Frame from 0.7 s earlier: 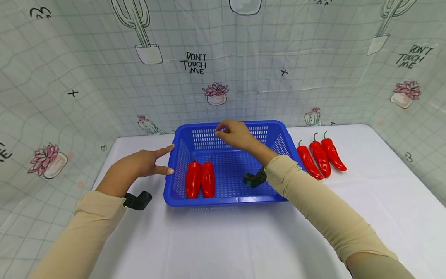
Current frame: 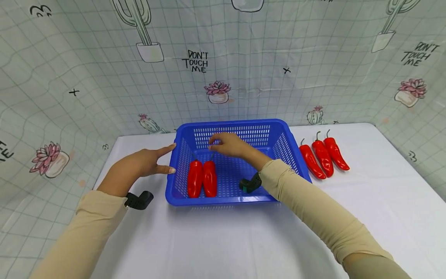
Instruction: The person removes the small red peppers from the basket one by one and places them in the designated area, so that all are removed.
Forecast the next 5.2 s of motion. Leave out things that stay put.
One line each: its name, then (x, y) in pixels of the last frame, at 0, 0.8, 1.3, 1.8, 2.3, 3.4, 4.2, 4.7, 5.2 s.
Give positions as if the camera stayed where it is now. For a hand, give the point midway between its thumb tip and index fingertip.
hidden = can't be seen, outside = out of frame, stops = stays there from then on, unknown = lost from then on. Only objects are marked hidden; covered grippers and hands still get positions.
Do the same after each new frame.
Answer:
small red pepper: (210, 179) (209, 180) (219, 173) (224, 160) (231, 144) (260, 134) (281, 130) (293, 128) (308, 127)
right hand: (211, 147) (207, 168) (211, 165) (217, 151) (227, 133) (252, 122) (273, 117) (285, 114) (299, 114)

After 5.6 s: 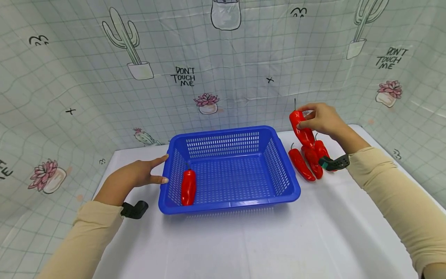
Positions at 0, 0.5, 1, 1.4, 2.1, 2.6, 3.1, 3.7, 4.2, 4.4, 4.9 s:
small red pepper: (302, 130) (318, 135) (331, 141) (335, 147) (334, 151) stops
small red pepper: (189, 188) (189, 188) (189, 188) (189, 188) (189, 188) (189, 188) (189, 188) (189, 188) (189, 188) (189, 188) (206, 181)
right hand: (297, 119) (314, 124) (327, 131) (334, 136) (335, 144) (331, 132) (281, 121) (203, 144) (186, 176) (188, 178) (197, 172)

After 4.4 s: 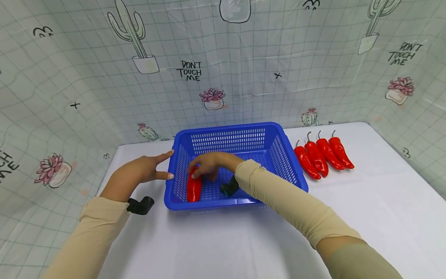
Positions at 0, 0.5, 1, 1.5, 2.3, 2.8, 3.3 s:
small red pepper: (194, 184) (211, 178) (221, 157) (240, 128) (275, 108) (302, 105) (329, 108)
right hand: (193, 175) (202, 168) (214, 146) (233, 115) (269, 93) (295, 91) (320, 92)

